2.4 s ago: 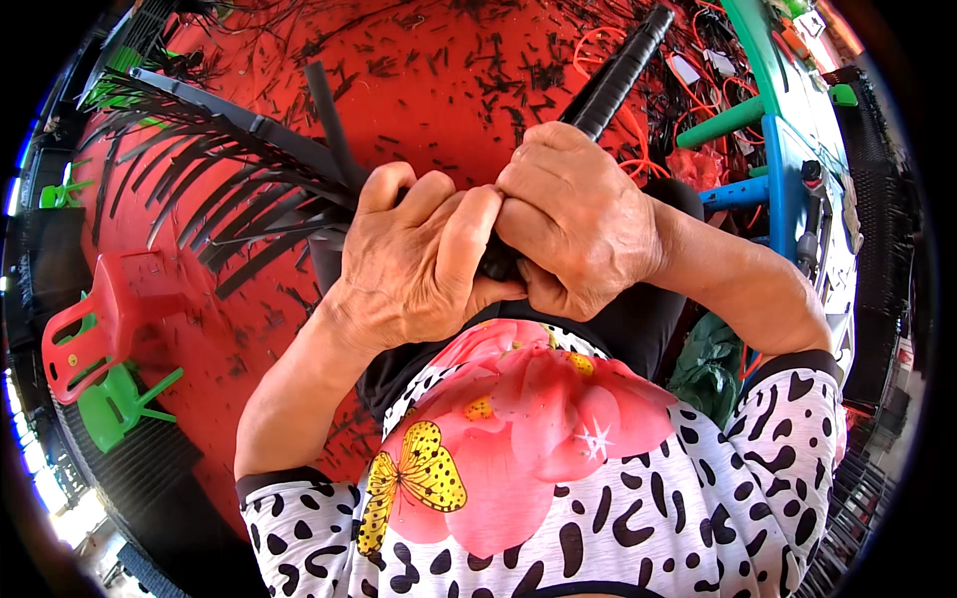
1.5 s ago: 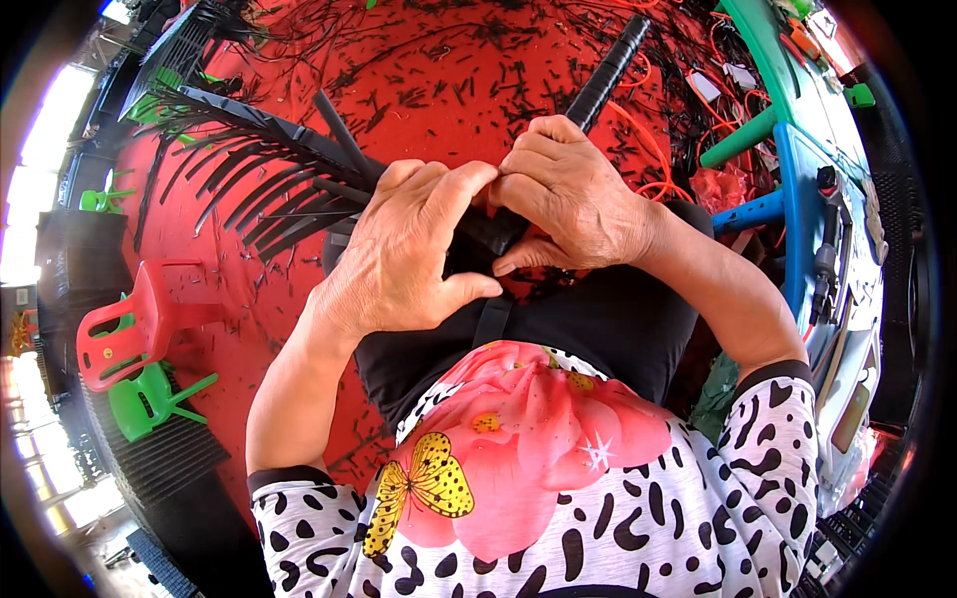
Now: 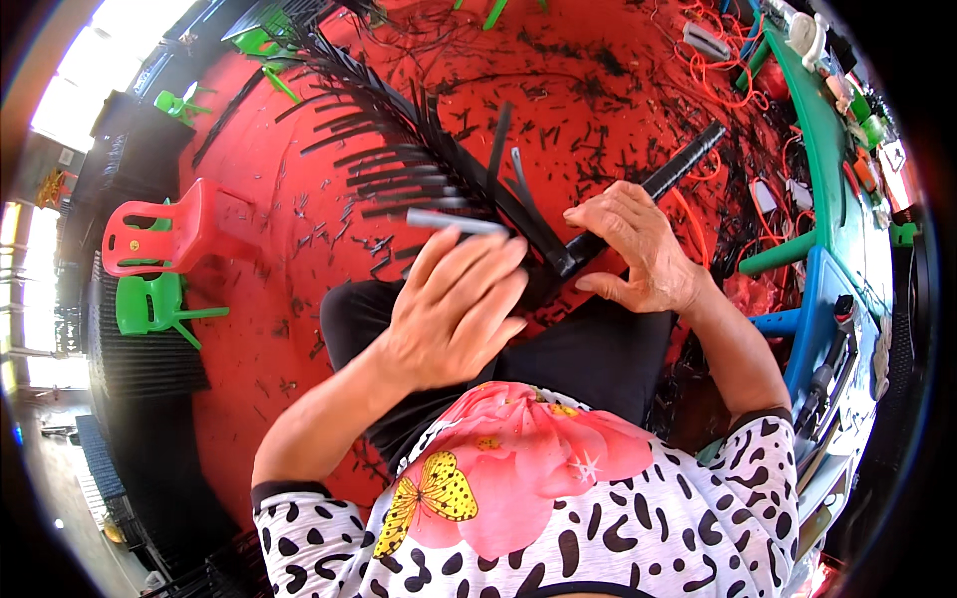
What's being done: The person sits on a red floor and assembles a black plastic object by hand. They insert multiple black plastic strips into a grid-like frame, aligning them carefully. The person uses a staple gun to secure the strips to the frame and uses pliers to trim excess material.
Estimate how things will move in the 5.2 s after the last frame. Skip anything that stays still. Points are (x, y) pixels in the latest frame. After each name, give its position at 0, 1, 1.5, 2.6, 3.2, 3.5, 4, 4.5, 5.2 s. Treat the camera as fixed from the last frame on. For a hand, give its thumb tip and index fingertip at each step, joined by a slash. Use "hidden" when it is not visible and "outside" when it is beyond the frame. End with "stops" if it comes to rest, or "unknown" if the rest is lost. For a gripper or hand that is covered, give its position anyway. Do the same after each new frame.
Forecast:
black woven frame with loose plastic strip ends: (464, 179) (433, 176) (454, 173) (473, 181) (449, 168) (426, 155) (421, 140) (434, 147) (442, 136)
left hand: (517, 325)/(515, 272) (419, 315)/(401, 296) (483, 358)/(486, 333) (549, 334)/(545, 255) (568, 377)/(607, 351) (518, 217)/(534, 186) (526, 209)/(517, 206) (524, 211)/(509, 212) (518, 204)/(493, 211)
right hand: (580, 285)/(572, 217) (600, 236)/(605, 195) (573, 284)/(568, 188) (563, 288)/(578, 241) (546, 241)/(555, 226) (536, 232)/(551, 219) (567, 301)/(570, 214) (552, 287)/(571, 209) (548, 285)/(570, 219)

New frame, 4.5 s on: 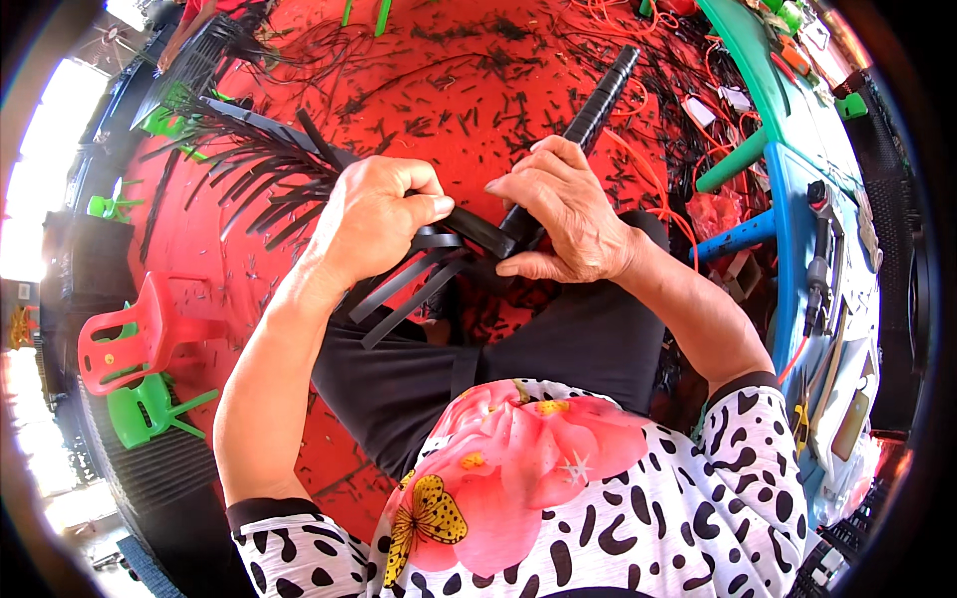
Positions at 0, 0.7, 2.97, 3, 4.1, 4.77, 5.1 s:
black woven frame with loose plastic strip ends: (326, 172) (330, 158) (353, 187) (356, 188) (353, 175) (334, 174) (318, 167)
left hand: (443, 206)/(429, 211) (436, 199)/(413, 216) (456, 194)/(467, 194) (455, 191)/(469, 192) (413, 200)/(389, 221) (417, 186)/(385, 212) (416, 178)/(388, 198)
right hand: (499, 277)/(491, 186) (495, 275)/(494, 198) (491, 244)/(504, 223) (495, 243)/(506, 222) (496, 223)/(516, 217) (505, 276)/(502, 216) (500, 277)/(504, 217)

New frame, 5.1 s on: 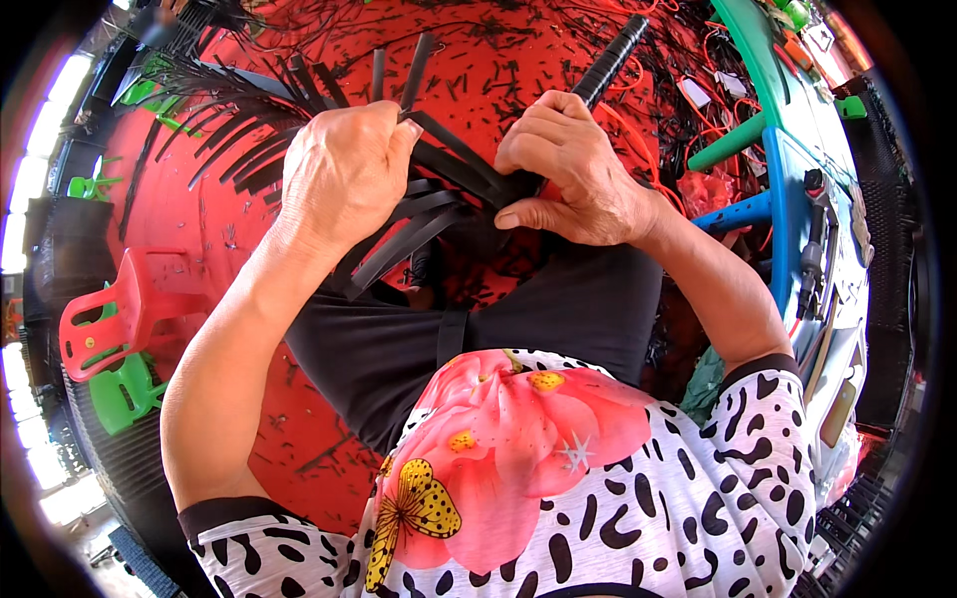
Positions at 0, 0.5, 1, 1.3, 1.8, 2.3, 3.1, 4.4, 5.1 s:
black woven frame with loose plastic strip ends: (307, 112) (383, 149) (384, 149) (384, 147) (375, 136) (373, 129) (334, 115) (322, 129) (295, 119)
left hand: (413, 127)/(381, 148) (482, 345)/(490, 339) (497, 352)/(509, 343) (509, 347)/(522, 338) (501, 212)/(503, 159) (516, 224)/(499, 160) (452, 200)/(477, 133) (423, 203)/(405, 139) (392, 134)/(389, 135)
right hand: (501, 235)/(507, 171) (503, 243)/(505, 171) (499, 238)/(497, 156) (500, 237)/(501, 156) (502, 217)/(488, 141) (536, 188)/(531, 114) (531, 166)/(528, 115) (476, 177)/(466, 165) (491, 157)/(469, 126)

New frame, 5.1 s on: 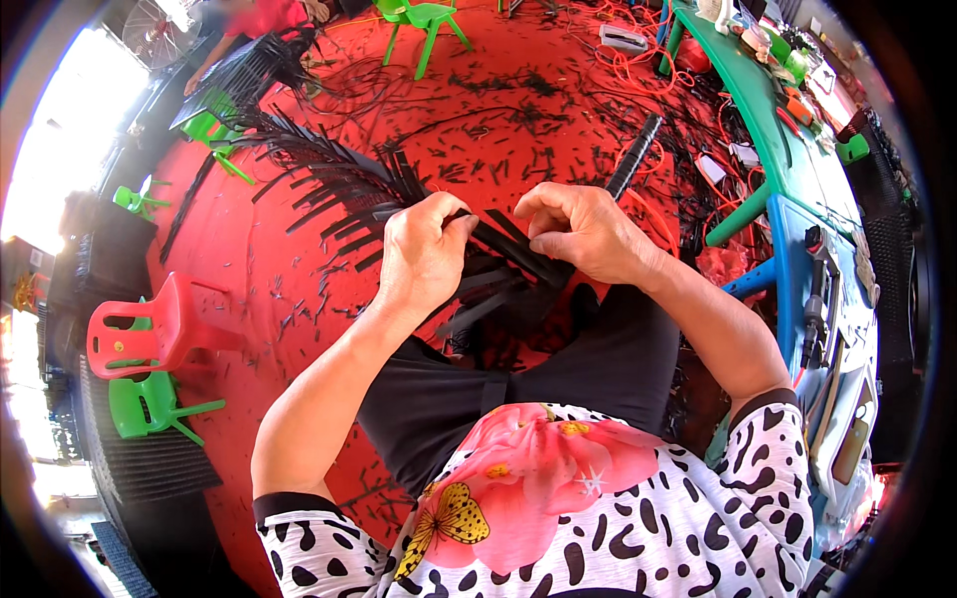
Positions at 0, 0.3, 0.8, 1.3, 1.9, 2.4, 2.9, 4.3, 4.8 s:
black woven frame with loose plastic strip ends: (392, 194) (397, 193) (389, 190) (388, 190) (378, 187) (387, 187) (394, 173) (548, 235) (555, 239)
left hand: (466, 218)/(464, 218) (472, 217)/(470, 219) (471, 202)/(473, 213) (473, 213)/(466, 219) (482, 212)/(489, 198) (491, 224)/(485, 224) (485, 227)/(477, 227) (546, 218)/(537, 224) (579, 216)/(561, 237)
right hand: (542, 242)/(526, 217) (538, 242)/(525, 220) (537, 251)/(512, 228) (516, 250)/(510, 218) (510, 238)/(497, 206) (515, 231)/(512, 195) (561, 195)/(557, 184) (589, 230)/(598, 209) (592, 234)/(600, 216)

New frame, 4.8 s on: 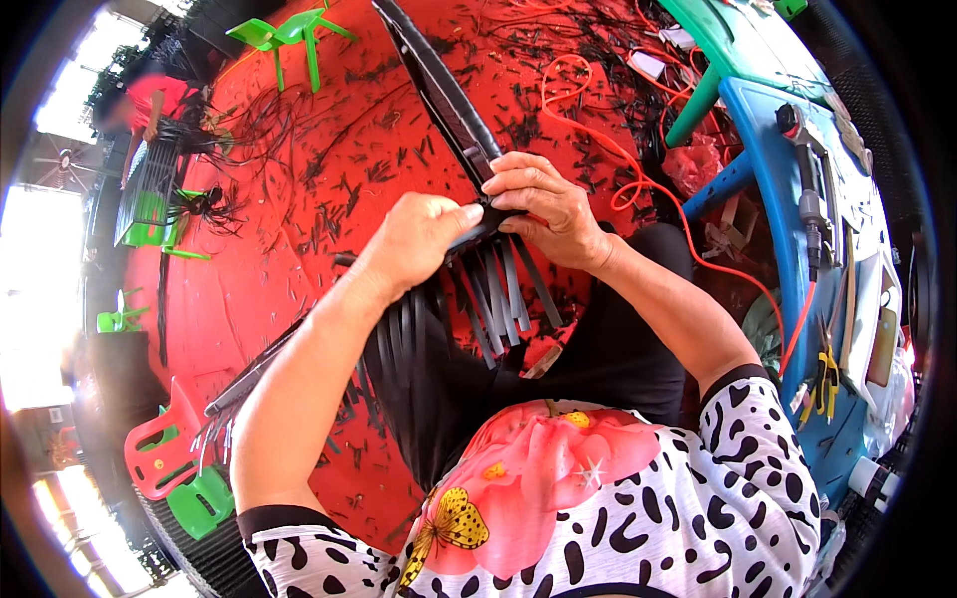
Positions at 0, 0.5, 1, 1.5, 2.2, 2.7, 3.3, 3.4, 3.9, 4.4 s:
black woven frame with loose plastic strip ends: (456, 251) (425, 263) (472, 228) (436, 233) (470, 221) (479, 224) (472, 225) (473, 225) (467, 220) (411, 264)
left hand: (474, 213)/(464, 244) (456, 230)/(435, 241) (467, 230)/(468, 202) (450, 198)/(448, 196) (466, 197)/(471, 188) (458, 205)/(467, 186) (458, 209)/(463, 192) (458, 208)/(465, 194) (450, 202)/(462, 187) (449, 202)/(452, 187)
right hand: (500, 224)/(499, 203) (494, 231)/(490, 205) (486, 220)/(483, 191) (481, 213)/(478, 176) (479, 207)/(485, 172) (480, 203)/(485, 174) (482, 206)/(485, 179) (481, 205)/(484, 179) (481, 202)/(484, 176) (486, 197)/(481, 172)

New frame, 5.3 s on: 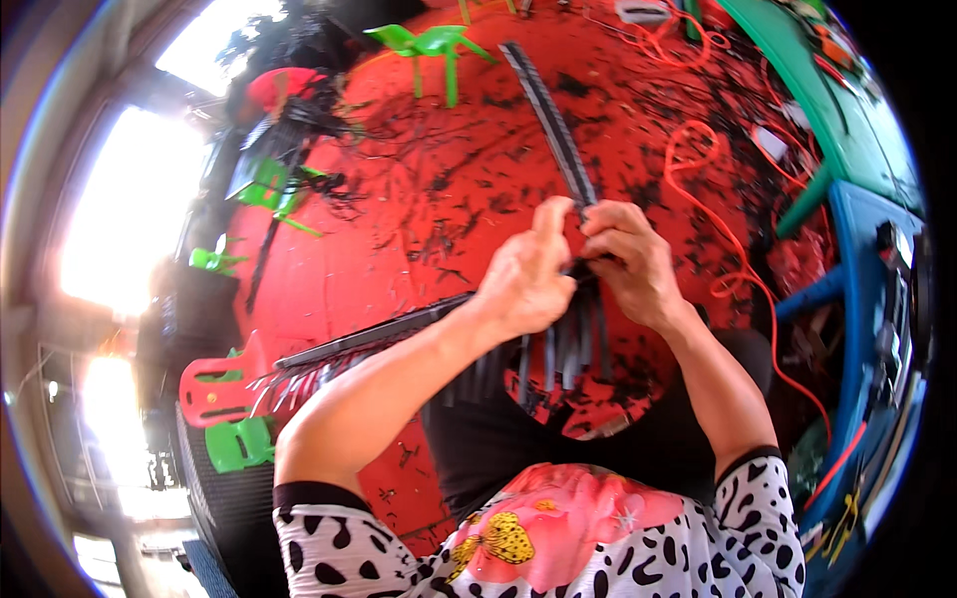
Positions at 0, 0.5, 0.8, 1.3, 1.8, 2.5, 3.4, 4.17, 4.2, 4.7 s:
black woven frame with loose plastic strip ends: (561, 321) (524, 309) (536, 315) (536, 327) (532, 314) (510, 325) (514, 328) stops
left hand: (562, 279)/(561, 212) (559, 266)/(552, 211) (566, 278)/(551, 223) (565, 281)/(563, 242) (556, 272)/(555, 270) (552, 286)/(558, 277) (547, 283)/(549, 280) (532, 300)/(526, 306) (531, 300)/(524, 307) (523, 301)/(513, 305)
right hand: (595, 264)/(595, 254) (588, 266)/(589, 257) (587, 295)/(589, 276) (589, 298)/(594, 286) (590, 265)/(592, 269) (579, 279)/(581, 264) (576, 294)/(579, 278) (581, 306)/(576, 290) stops

